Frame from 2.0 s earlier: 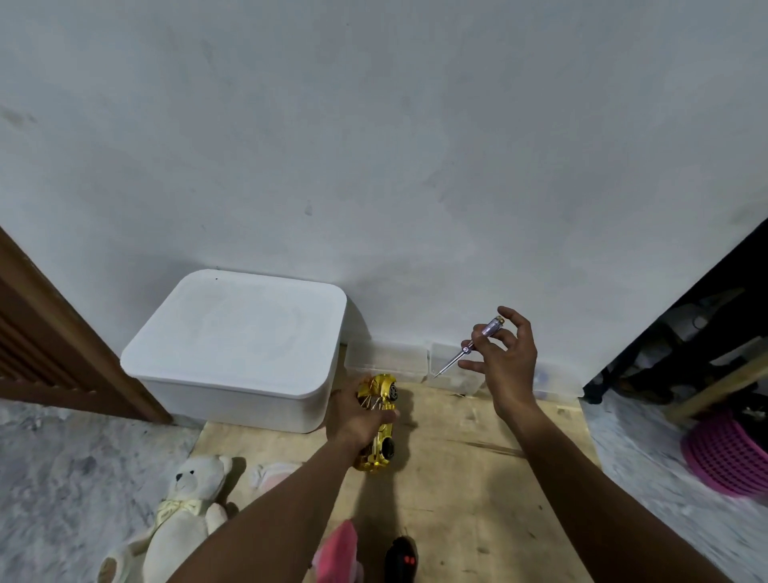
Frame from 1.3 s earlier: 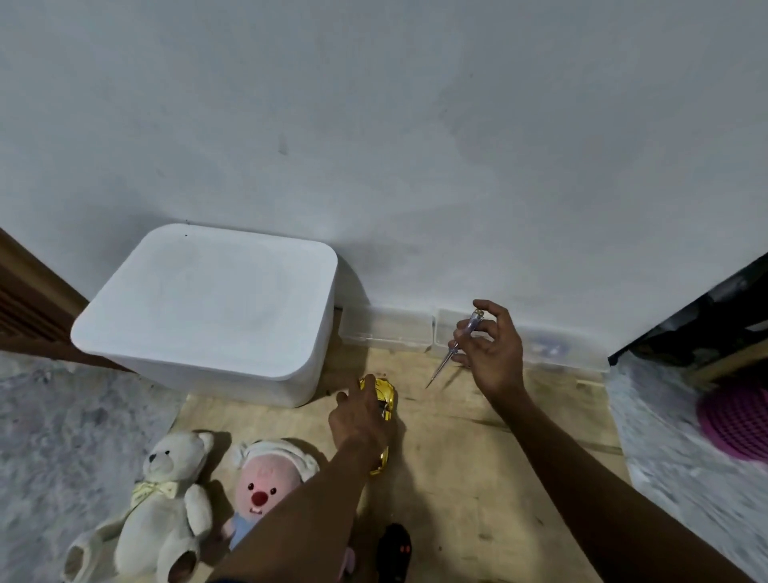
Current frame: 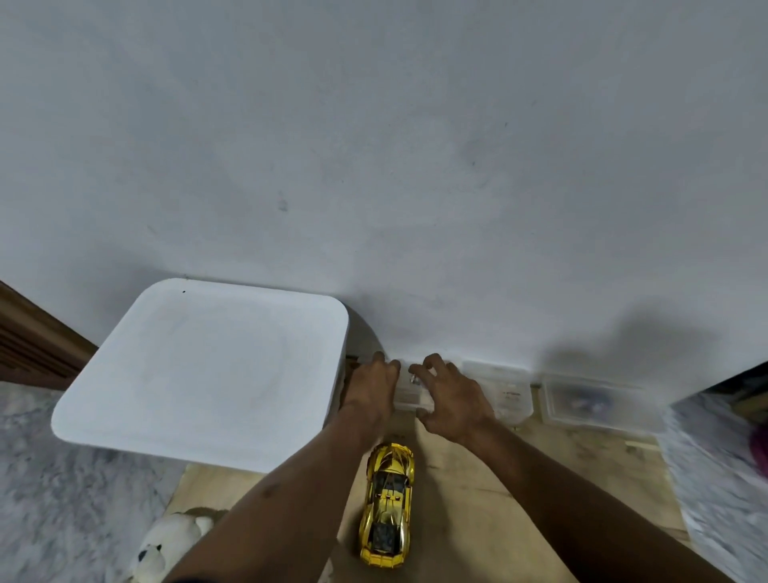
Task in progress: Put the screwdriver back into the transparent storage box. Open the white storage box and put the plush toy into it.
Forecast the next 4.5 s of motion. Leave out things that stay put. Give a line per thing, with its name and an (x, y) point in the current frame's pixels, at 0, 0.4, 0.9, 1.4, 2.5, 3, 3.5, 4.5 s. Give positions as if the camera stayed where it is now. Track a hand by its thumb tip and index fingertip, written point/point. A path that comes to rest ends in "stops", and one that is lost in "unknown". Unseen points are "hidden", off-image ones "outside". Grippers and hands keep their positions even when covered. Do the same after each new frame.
clear-handled screwdriver: (416, 379) (411, 400) hidden hidden hidden hidden hidden hidden
long transparent box with lid: (408, 385) (414, 374) (407, 382) (410, 392) (412, 402) stops
white storage box lid: (210, 370) (210, 370) (210, 370) (210, 370) (221, 375) (217, 370) (194, 358) (243, 390)
left hand: (380, 392)/(391, 362) (381, 356)/(386, 339) (386, 365)/(388, 351) (391, 386)/(393, 373) (104, 349)/(74, 348) unknown
right hand: (418, 409)/(413, 369) (421, 400)/(407, 394) (418, 382)/(409, 381) (432, 418)/(421, 388) (313, 371)/(335, 376) (322, 350)/(344, 365) (317, 332)/(338, 344) (417, 362)/(411, 367)

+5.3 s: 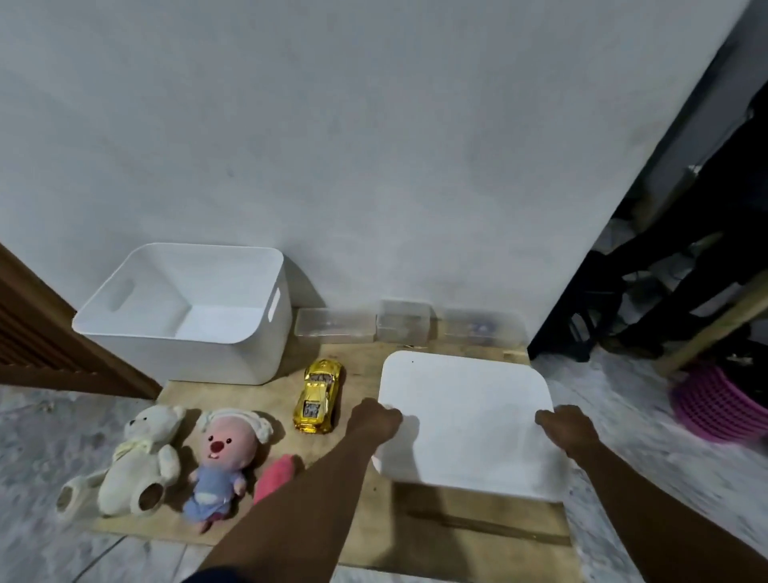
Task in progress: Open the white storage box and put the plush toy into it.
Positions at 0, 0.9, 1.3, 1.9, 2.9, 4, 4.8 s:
white storage box lid: (468, 423) (439, 413) stops
white teddy bear: (134, 465) (134, 465) (150, 464) (17, 276) (181, 322) stops
pink beaver plush in blue dress: (223, 463) (223, 463) (223, 462) (121, 291) (246, 323) stops
bright pink fish plush: (275, 477) (275, 477) (275, 477) (275, 477) hidden (291, 482) (113, 270)
small black toy with red spots: (319, 509) (319, 509) (319, 509) hidden hidden (327, 505) (210, 292)
left hand: (399, 412)/(377, 411) (167, 410)/(164, 391) (167, 454)/(144, 403) (36, 273)/outside (179, 289)/(169, 261) (288, 514)/(283, 463) (98, 272)/(96, 255)
right hand: (537, 418)/(546, 431) (191, 425)/(239, 398) (188, 455)/(228, 409) (84, 286)/(132, 236) (209, 274)/(229, 254) (296, 514)/(329, 471) (191, 300)/(211, 263)

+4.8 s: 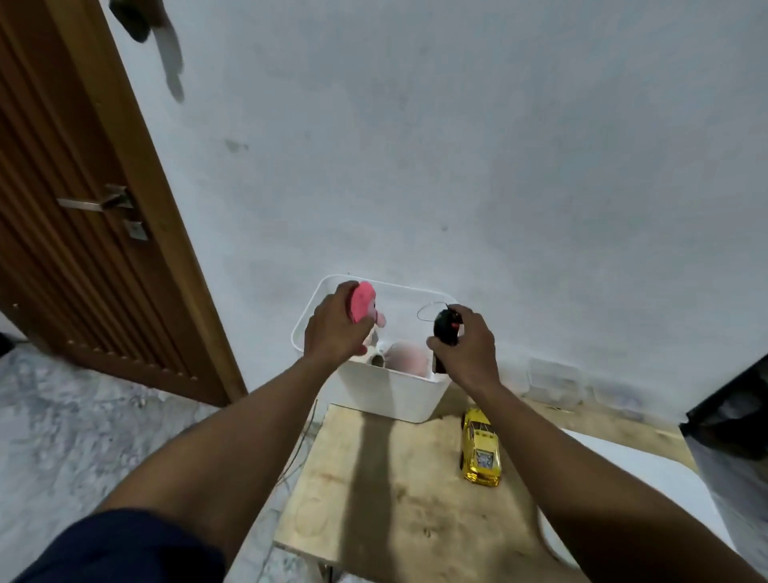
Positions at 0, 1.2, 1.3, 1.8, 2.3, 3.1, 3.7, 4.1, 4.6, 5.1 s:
white storage box lid: (642, 493) (642, 493) (642, 493) (651, 517) (636, 519) (513, 326) (379, 327) stops
bright pink fish plush: (364, 304) (366, 338) (366, 340) (366, 340) (366, 340) (366, 340) hidden hidden hidden hidden
small black toy with red spots: (445, 337) (400, 358) (400, 358) (400, 358) (400, 358) hidden hidden hidden hidden hidden
left hand: (376, 308)/(370, 292) (415, 333)/(410, 323) (438, 340)/(438, 336) (572, 482)/(547, 466) (574, 474)/(535, 464) (433, 288)/(421, 276) (309, 302)/(308, 297) (308, 303)/(316, 292) (320, 283)/(318, 296) (325, 282)/(318, 292)
right hand: (431, 342)/(446, 310) (469, 328)/(468, 323) (509, 346)/(506, 348) (718, 514)/(720, 504) (707, 514)/(718, 526) (585, 309)/(603, 320) (439, 312)/(463, 316) (446, 318)/(461, 320) (443, 311)/(462, 298) (443, 309)/(462, 295)

